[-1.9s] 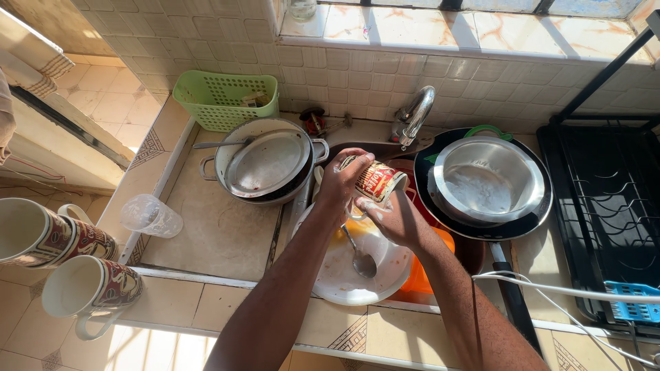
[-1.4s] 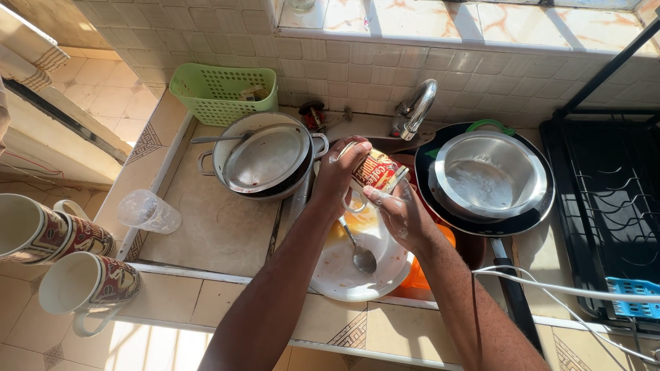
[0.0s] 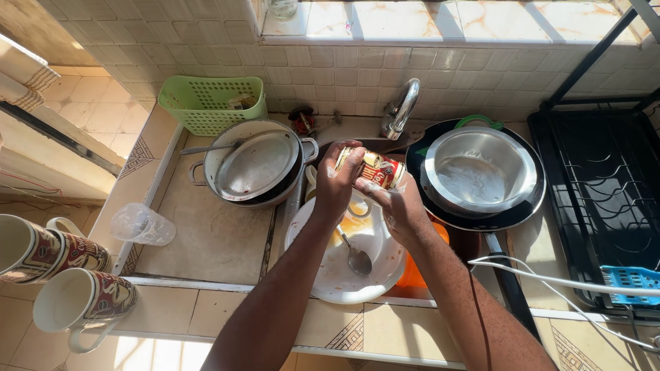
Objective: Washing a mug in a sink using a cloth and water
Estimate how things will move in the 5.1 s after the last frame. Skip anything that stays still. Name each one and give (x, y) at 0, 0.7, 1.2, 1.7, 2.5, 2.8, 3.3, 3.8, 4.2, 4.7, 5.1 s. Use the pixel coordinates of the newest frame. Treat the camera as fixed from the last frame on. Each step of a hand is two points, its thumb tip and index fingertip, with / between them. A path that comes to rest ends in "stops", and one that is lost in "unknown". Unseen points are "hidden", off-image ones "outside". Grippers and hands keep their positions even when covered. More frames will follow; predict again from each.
red and cream coffee-print mug: (375, 169) (375, 170) (362, 168) (364, 172) (355, 162) (356, 159) (363, 164) (370, 165) (381, 177) (380, 180) (379, 174)
pink dishcloth: hidden hidden hidden hidden (408, 149) (371, 172) (375, 175) (375, 179) (403, 164) (395, 178) (392, 173)
left hand: (362, 149)/(360, 145) (355, 142)/(365, 165) (344, 148)/(335, 139) (338, 159)/(371, 162) (320, 140)/(352, 136) (324, 142)/(344, 132) (335, 146)/(349, 137) (356, 152)/(362, 141) (393, 179)/(384, 141) (392, 184)/(371, 140) (388, 176)/(386, 155)
right hand: (350, 181)/(356, 161) (357, 197)/(375, 203) (349, 186)/(358, 164) (368, 186)/(381, 163) (425, 143)/(443, 138) (385, 163)/(401, 158) (376, 171)/(392, 165) (363, 178)/(384, 139) (394, 160)/(401, 174) (389, 156)/(384, 155) (389, 157)/(379, 150)

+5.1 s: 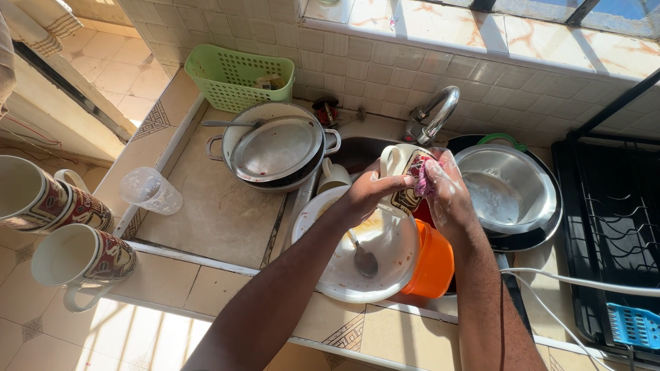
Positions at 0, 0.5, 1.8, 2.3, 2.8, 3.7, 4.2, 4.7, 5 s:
red and cream coffee-print mug: (407, 177) (407, 180) (403, 184) (408, 182) (384, 162) (403, 183) (380, 165) (403, 175) (412, 180)
pink dishcloth: (424, 178) (428, 179) (426, 197) (437, 174) (396, 182) (428, 180) (390, 188) (407, 188) (432, 182)
left hand: (416, 180)/(415, 159) (418, 204)/(409, 150) (408, 212)/(413, 156) (435, 174)/(413, 153) (384, 143)/(368, 134) (405, 160)/(397, 158) (371, 140)/(365, 150) (408, 158)/(389, 147) (425, 164)/(413, 155)
right hand: (424, 161)/(413, 152) (434, 158)/(424, 170) (417, 166)/(411, 178) (419, 158)/(420, 161) (381, 177)/(401, 150) (417, 163)/(420, 156) (380, 179)/(395, 158) (403, 181)/(422, 163) (421, 164)/(426, 166)

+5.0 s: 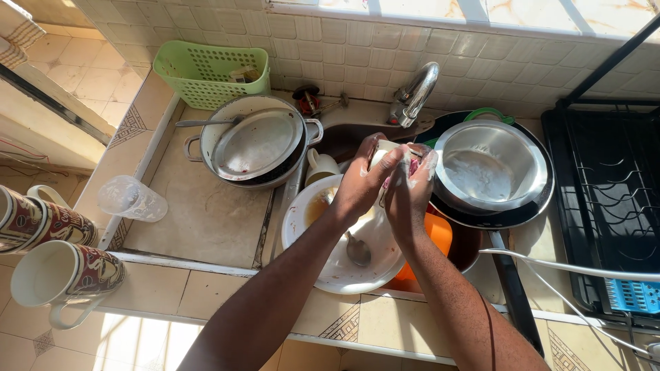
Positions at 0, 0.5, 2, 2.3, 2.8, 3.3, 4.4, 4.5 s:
red and cream coffee-print mug: (392, 165) (388, 176) (375, 170) (373, 161) (384, 174) (382, 173) (390, 179) (387, 176)
pink dishcloth: (414, 165) (406, 164) (393, 172) (373, 182) (382, 173) (398, 168) (410, 163) (405, 167)
left hand: (402, 147)/(392, 138) (368, 132)/(391, 152) (343, 147)/(350, 141) (351, 145)/(354, 138) (382, 144)/(382, 143) (372, 143)/(381, 146) (381, 144)/(394, 150) (373, 147)/(386, 150)
right hand: (400, 147)/(406, 148) (417, 144)/(407, 137) (400, 141)/(381, 143) (381, 151)/(400, 136) (396, 148)/(400, 149) (415, 147)/(400, 136) (428, 146)/(409, 134) (423, 147)/(407, 135)

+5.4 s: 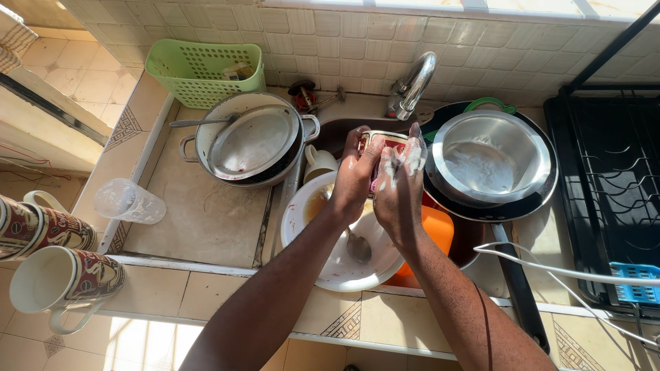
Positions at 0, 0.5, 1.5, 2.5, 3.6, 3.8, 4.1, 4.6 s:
red and cream coffee-print mug: (383, 158) (393, 175) (358, 149) (352, 152) (353, 149) (359, 148) (365, 151) (372, 157)
pink dishcloth: (377, 181) (416, 156) (363, 175) (371, 174) (380, 171) (377, 177) (384, 175) (413, 162)
left hand: (382, 136)/(375, 132) (390, 145)/(391, 139) (355, 126)/(367, 131) (357, 136)/(368, 137) (352, 130)/(364, 131) (356, 128)/(370, 129) (359, 129)/(376, 131) (366, 133)/(390, 141)
right hand: (391, 149)/(413, 127) (434, 136)/(417, 125) (372, 157)/(371, 126) (349, 177)/(359, 132) (363, 171)/(359, 135) (366, 160)/(368, 138) (370, 152)/(387, 159) (433, 126)/(420, 152)

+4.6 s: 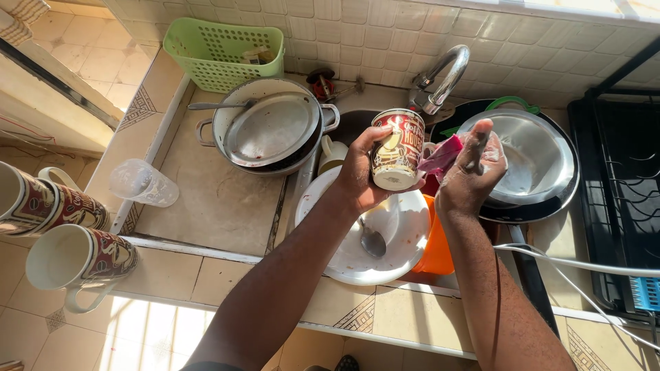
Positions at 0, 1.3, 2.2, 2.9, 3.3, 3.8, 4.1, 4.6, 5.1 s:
red and cream coffee-print mug: (397, 150) (422, 168) (418, 160) (394, 155) (386, 151) (405, 152) (393, 151) (382, 142) (385, 143)
pink dishcloth: (439, 158) (461, 153) (445, 172) (425, 158) (423, 148) (431, 153) stops
left hand: (394, 126)/(416, 135) (421, 164)/(424, 122) (434, 165)/(415, 119) (414, 135)/(389, 122) (403, 127)/(379, 123) (426, 154)/(394, 119) (414, 137)/(384, 116) (395, 122)/(374, 115) (400, 126)/(377, 114)
right hand: (465, 122)/(446, 148) (488, 124)/(463, 149) (457, 119)/(456, 148) (435, 125)/(433, 134) (409, 151)/(407, 132) (398, 142)/(400, 132) (407, 156)/(402, 130) (410, 152)/(405, 128) (401, 149)/(409, 146)

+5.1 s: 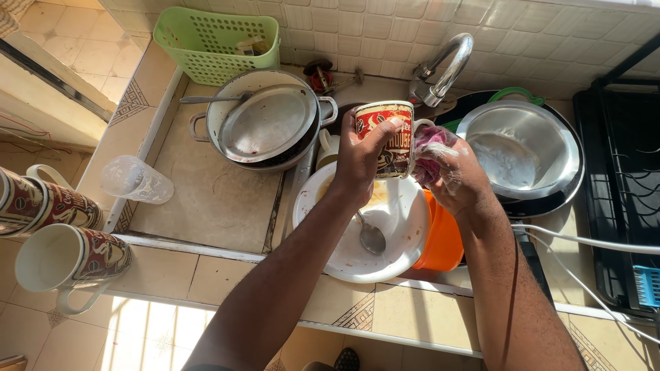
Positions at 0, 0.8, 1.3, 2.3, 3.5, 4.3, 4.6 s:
red and cream coffee-print mug: (386, 139) (408, 137) (399, 134) (383, 141) (371, 134) (400, 148) (407, 155)
pink dishcloth: (431, 153) (439, 145) (430, 148) (430, 155) (418, 145) (441, 135) (443, 144)
left hand: (402, 121)/(377, 108) (429, 155)/(394, 107) (421, 145)/(383, 106) (384, 121)/(371, 118) (360, 112)/(375, 111) (415, 135)/(404, 120) (428, 145)/(410, 125)
right hand: (403, 146)/(411, 142) (405, 150)/(413, 153) (411, 153)/(405, 148) (419, 142)/(418, 150) (411, 143)/(423, 134) (441, 131)/(441, 108) (458, 120)/(446, 111)

